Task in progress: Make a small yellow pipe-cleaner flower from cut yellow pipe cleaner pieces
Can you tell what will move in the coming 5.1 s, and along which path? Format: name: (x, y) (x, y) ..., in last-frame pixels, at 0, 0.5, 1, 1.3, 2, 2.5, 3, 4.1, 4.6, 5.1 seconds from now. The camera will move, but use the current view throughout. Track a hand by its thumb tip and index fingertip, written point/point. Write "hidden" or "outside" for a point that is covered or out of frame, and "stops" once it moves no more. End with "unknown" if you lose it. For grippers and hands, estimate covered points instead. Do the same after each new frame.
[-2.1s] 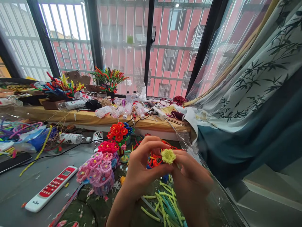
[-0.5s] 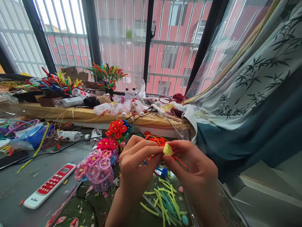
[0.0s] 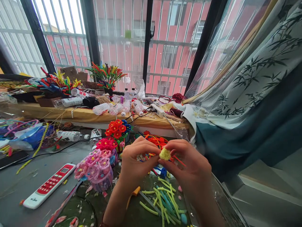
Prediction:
small yellow pipe-cleaner flower: (165, 154) (164, 156) (165, 152) (164, 150) (165, 153) (165, 156) (164, 160) (169, 151) (169, 162) (170, 161)
left hand: (167, 154)/(164, 159) (168, 158)/(164, 160) (164, 154)/(164, 155) (164, 153)/(162, 153) (164, 156)/(165, 155) (166, 159)/(166, 158) (158, 155)/(164, 160) (162, 152)/(166, 155) (178, 167)/(173, 157) (180, 171)/(174, 155)
right hand: (160, 157)/(164, 153) (161, 158)/(164, 156) (161, 156)/(165, 148) (159, 156)/(164, 148) (163, 155)/(164, 149) (162, 158)/(163, 154) (162, 163)/(162, 159) (166, 151)/(164, 153) (166, 160)/(162, 165) (170, 159)/(166, 167)

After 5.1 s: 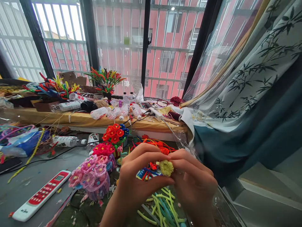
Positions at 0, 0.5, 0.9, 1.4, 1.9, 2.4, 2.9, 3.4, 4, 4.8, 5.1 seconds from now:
small yellow pipe-cleaner flower: (166, 168) (168, 169) (170, 162) (170, 163) (171, 163) (167, 159) (165, 161) (165, 166) (168, 166) (169, 167) (171, 167)
left hand: (176, 177)/(170, 161) (179, 180)/(171, 161) (169, 171)/(172, 165) (167, 168)/(173, 166) (163, 169)/(173, 168) (164, 164)/(160, 160) (163, 163)/(164, 163) (165, 168)/(167, 172) (167, 169)/(169, 169) (169, 173)/(167, 163) (168, 172)/(167, 167)
right hand: (167, 165)/(162, 174) (167, 164)/(162, 171) (170, 160)/(165, 165) (172, 160)/(166, 166) (172, 162)/(168, 169) (164, 163)/(165, 173) (160, 166)/(158, 173) (166, 164)/(157, 173) (163, 165)/(161, 175) (163, 164)/(159, 173) (170, 162)/(163, 168)

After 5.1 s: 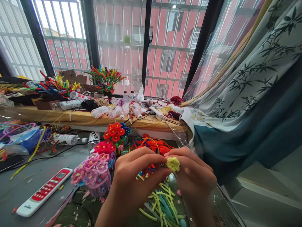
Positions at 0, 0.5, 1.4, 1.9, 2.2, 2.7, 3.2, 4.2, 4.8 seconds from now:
small yellow pipe-cleaner flower: (173, 164) (175, 160) (173, 159) (168, 152) (165, 151) (164, 150) (157, 163) (152, 194) (157, 200)
left hand: (170, 169)/(168, 165) (172, 166)/(171, 158) (170, 165)/(171, 156) (167, 164)/(165, 162) (165, 163)/(164, 172) (163, 169)/(162, 180) (156, 184)/(155, 189) (152, 201)/(152, 193) (154, 205)/(155, 207)
right hand: (171, 160)/(165, 165) (179, 160)/(170, 160) (179, 160)/(169, 160) (162, 157)/(159, 159) (161, 158)/(160, 158) (163, 154)/(160, 155) (151, 182)/(151, 179) (150, 200)/(147, 203) (161, 202)/(150, 204)

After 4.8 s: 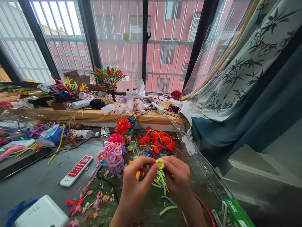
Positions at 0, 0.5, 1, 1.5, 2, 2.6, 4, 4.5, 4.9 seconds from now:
small yellow pipe-cleaner flower: (160, 164) (160, 165) (161, 157) (156, 152) (162, 164) (160, 170) (153, 159) stops
left hand: (158, 165)/(159, 168) (158, 166)/(159, 170) (158, 161)/(158, 158) (152, 158)/(155, 160) (159, 161)/(160, 164) (155, 165)/(157, 168) (154, 164)/(155, 170) (153, 163)/(152, 168) (153, 163)/(152, 169)
right hand: (162, 165)/(155, 168) (159, 167)/(157, 176) (159, 158)/(160, 170) (155, 155)/(153, 163) (160, 167)/(159, 177) (159, 172)/(157, 174) (153, 172)/(149, 183) (154, 170)/(151, 178) (151, 171)/(151, 177)

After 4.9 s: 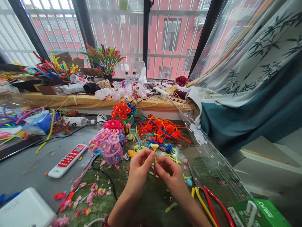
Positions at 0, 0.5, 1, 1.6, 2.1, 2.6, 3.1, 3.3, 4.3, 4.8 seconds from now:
small yellow pipe-cleaner flower: (154, 148) (155, 148) (153, 148) (153, 150) (157, 155) (162, 156) (161, 155) (154, 151) hidden hidden
long yellow pipe cleaner: hidden hidden hidden hidden hidden hidden hidden hidden (148, 122) (165, 123)
left hand: (157, 154)/(155, 160) (157, 154)/(156, 160) (156, 153)/(155, 159) (154, 155)/(153, 162) (159, 160)/(157, 160) (161, 162)/(159, 164) (161, 161)/(157, 164) (156, 156)/(154, 161) (152, 165)/(154, 172) (155, 165)/(155, 172)
right hand: (154, 164)/(154, 170) (155, 165)/(152, 168) (154, 167)/(149, 170) (153, 167)/(150, 171) (161, 165)/(159, 169) (156, 165)/(155, 171) (154, 167)/(156, 175) (157, 164)/(153, 162) (155, 134)/(156, 130) (171, 118)/(169, 122)

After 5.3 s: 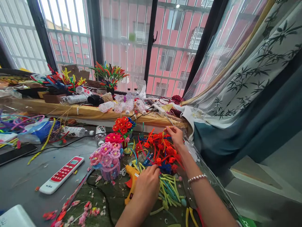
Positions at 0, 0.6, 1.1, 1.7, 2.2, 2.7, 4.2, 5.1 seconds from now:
long yellow pipe cleaner: (164, 134) (170, 115) (179, 147) (171, 204) (160, 168) (167, 174) outside (219, 191)
red-handled scissors: (199, 214) (199, 214) (199, 214) (199, 214) (199, 214) (199, 214) hidden (141, 224)
left hand: (156, 177)/(161, 171) (164, 151)/(162, 146) (163, 144)/(173, 150) (166, 178)/(169, 205) (158, 162)/(157, 159) (146, 157)/(146, 158) unknown
right hand: (167, 126)/(167, 123) (194, 108)/(192, 110) (204, 153)/(203, 154) (207, 202)/(204, 207) (193, 179)/(186, 166) (173, 173)/(170, 176) (218, 190)/(213, 188) (182, 184)/(184, 183)

